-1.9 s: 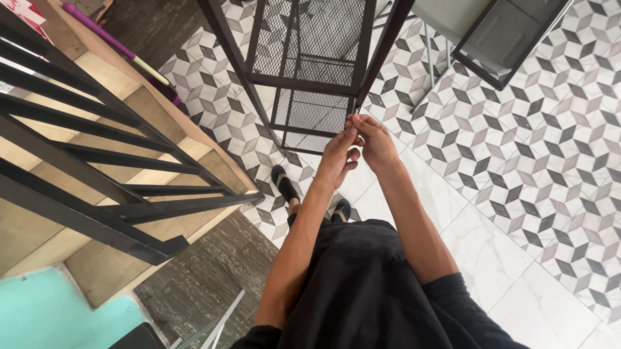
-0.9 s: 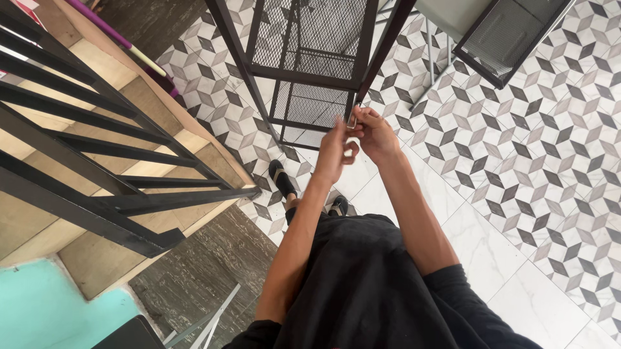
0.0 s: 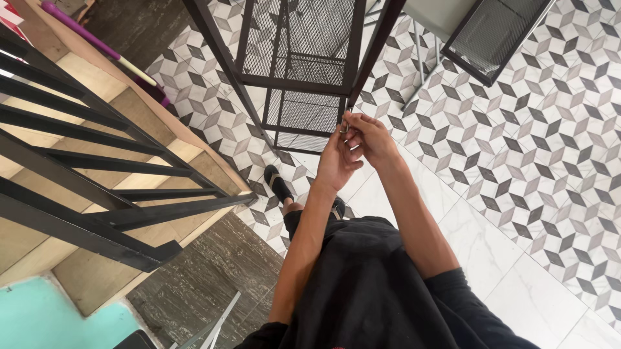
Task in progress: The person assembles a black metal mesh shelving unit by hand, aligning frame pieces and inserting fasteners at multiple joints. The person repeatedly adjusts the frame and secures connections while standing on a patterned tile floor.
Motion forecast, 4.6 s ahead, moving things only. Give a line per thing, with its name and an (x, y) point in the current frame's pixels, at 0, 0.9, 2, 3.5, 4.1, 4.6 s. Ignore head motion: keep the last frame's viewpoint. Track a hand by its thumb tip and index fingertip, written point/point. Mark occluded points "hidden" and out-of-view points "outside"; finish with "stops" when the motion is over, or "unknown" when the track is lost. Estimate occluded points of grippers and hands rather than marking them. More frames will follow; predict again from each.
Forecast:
black metal mesh shelving unit: (299, 47) (299, 47) (314, 46) (312, 46) (310, 42) (320, 34)
left hand: (339, 125)/(350, 137) (268, 92)/(236, 96) (360, 108)/(362, 104) (372, 103)/(373, 98) (357, 106)/(363, 101) (263, 5)/(262, 23)
right hand: (352, 115)/(349, 123) (358, 122)/(359, 121) (362, 120)/(367, 121) (373, 109)/(376, 112) (369, 102)/(369, 114) (385, 108)/(366, 120)

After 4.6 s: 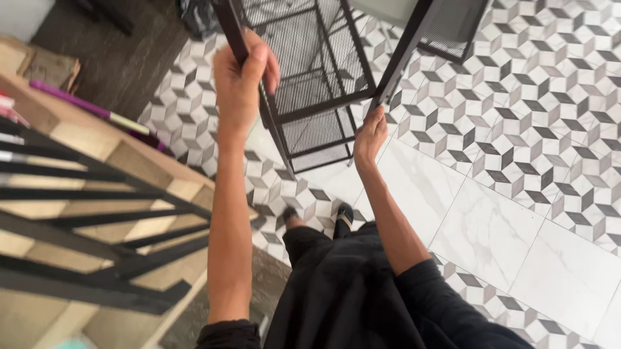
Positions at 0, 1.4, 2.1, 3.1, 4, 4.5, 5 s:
black metal mesh shelving unit: (309, 58) (280, 59) (311, 50) (302, 65) stops
left hand: (260, 49)/(261, 64) (351, 110)/(353, 113) (360, 113)/(359, 84) (323, 101)/(340, 69) (317, 100)/(337, 69) stops
right hand: (382, 109)/(366, 124) (367, 98)/(362, 108) (366, 106)/(374, 104) (364, 129)/(367, 123) (358, 122)/(366, 120) (357, 121)/(367, 120) (352, 118)/(362, 114)

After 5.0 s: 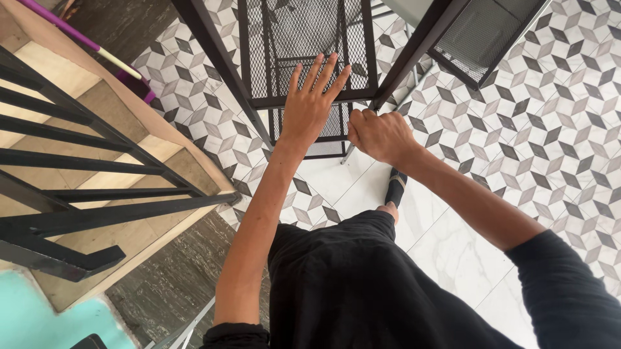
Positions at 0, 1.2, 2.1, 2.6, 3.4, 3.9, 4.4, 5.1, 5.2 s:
black metal mesh shelving unit: (309, 53) (309, 44) (299, 66) (289, 55) (294, 60) (291, 68) (300, 41) (302, 62) (301, 63)
small metal hex key: hidden hidden hidden (364, 114) (374, 123) (368, 119) (370, 122) stops
left hand: (320, 92)/(349, 67) (308, 88)/(340, 70) (301, 88)/(324, 67) (293, 91)/(319, 62) (364, 118)/(350, 116) (359, 114)/(348, 116) (370, 120)/(359, 121) (365, 126)/(360, 125) (365, 127)/(363, 125)
right hand: (350, 126)/(361, 125) (348, 118)/(362, 135) (380, 105)/(380, 129) (390, 92)/(372, 118) (375, 66)/(372, 86) (364, 78)/(352, 106) (379, 89)/(379, 109) (376, 131)/(378, 128) (375, 133)/(376, 131)

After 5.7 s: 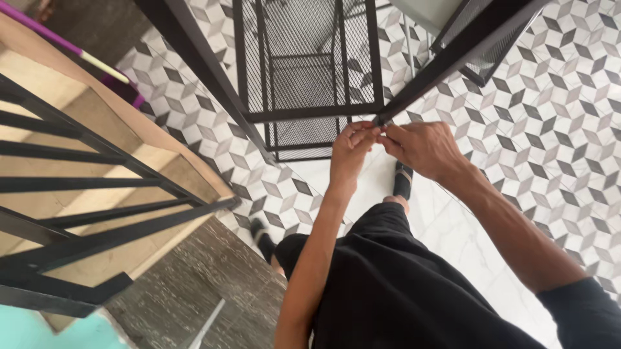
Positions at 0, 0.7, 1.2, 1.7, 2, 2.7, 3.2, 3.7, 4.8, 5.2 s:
black metal mesh shelving unit: (310, 63) (314, 49) (303, 57) (310, 64) (316, 91) (297, 93) (295, 89) (297, 88) (311, 78) (304, 72)
left hand: (376, 130)/(373, 124) (378, 127)/(376, 124) (371, 125)/(367, 117) (373, 129)/(370, 121) (352, 134)/(351, 127) (213, 105)/(215, 88) (219, 104)/(221, 89) (220, 103)/(222, 88) (348, 151)/(350, 144) (369, 126)/(372, 119)
right hand: (381, 139)/(392, 137) (381, 141)/(399, 147) (381, 139)/(392, 136) (385, 132)/(391, 130) (396, 140)/(394, 137) (365, 137)/(366, 139) (375, 136)/(373, 139) (376, 136)/(374, 138) (385, 138)/(384, 138) (388, 139)/(388, 138)

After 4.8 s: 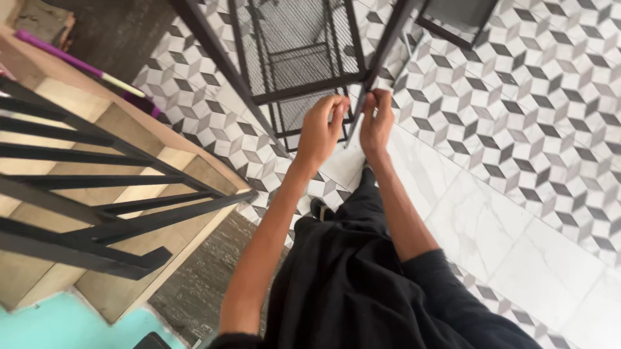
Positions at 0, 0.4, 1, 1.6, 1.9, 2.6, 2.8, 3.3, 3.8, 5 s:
black metal mesh shelving unit: (299, 50) (294, 52) (291, 53) (293, 53) (291, 50) (312, 27) (313, 27) (266, 18) outside (259, 12)
left hand: (340, 109)/(341, 104) (358, 90)/(360, 86) (354, 89)/(357, 83) (354, 90)/(357, 83) (353, 90)/(357, 84) (264, 68)/(214, 49) (263, 50)/(273, 69) (259, 73)/(267, 89) (264, 65)/(267, 82) (280, 75)/(281, 86)
right hand: (372, 95)/(372, 96) (373, 94)/(374, 94) (360, 94)/(363, 96) (361, 95)/(364, 95) (361, 92)/(364, 99) (381, 100)/(369, 110) (382, 99)/(368, 109) (371, 100)/(367, 100) (366, 101)/(358, 105) (384, 107)/(359, 115)

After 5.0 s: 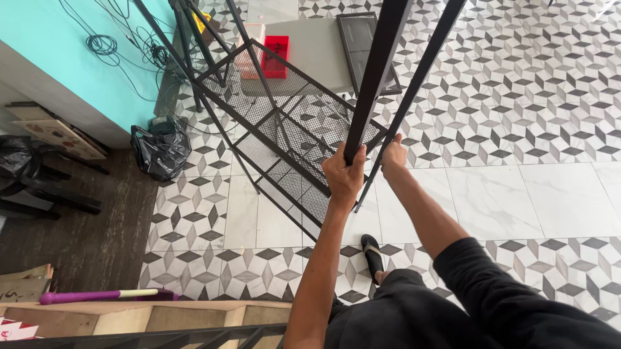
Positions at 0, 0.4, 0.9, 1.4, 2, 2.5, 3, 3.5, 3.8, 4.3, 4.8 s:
left hand: (363, 145)/(360, 155) (366, 152)/(364, 161) (365, 148)/(363, 160) (361, 149)/(360, 159) (366, 151)/(362, 163) (360, 149)/(358, 162) (360, 154)/(358, 164) (361, 152)/(359, 162) (361, 152)/(359, 162) (365, 155)/(362, 163) (363, 161)/(358, 170)
right hand: (401, 133)/(384, 151) (388, 142)/(389, 155) (405, 141)/(399, 144) (402, 138)/(396, 143) (398, 136)/(389, 146) (396, 137)/(394, 144) (399, 137)/(389, 149) (400, 137)/(390, 152) (401, 137)/(387, 154) (400, 136)/(389, 151) (398, 138)/(398, 153)

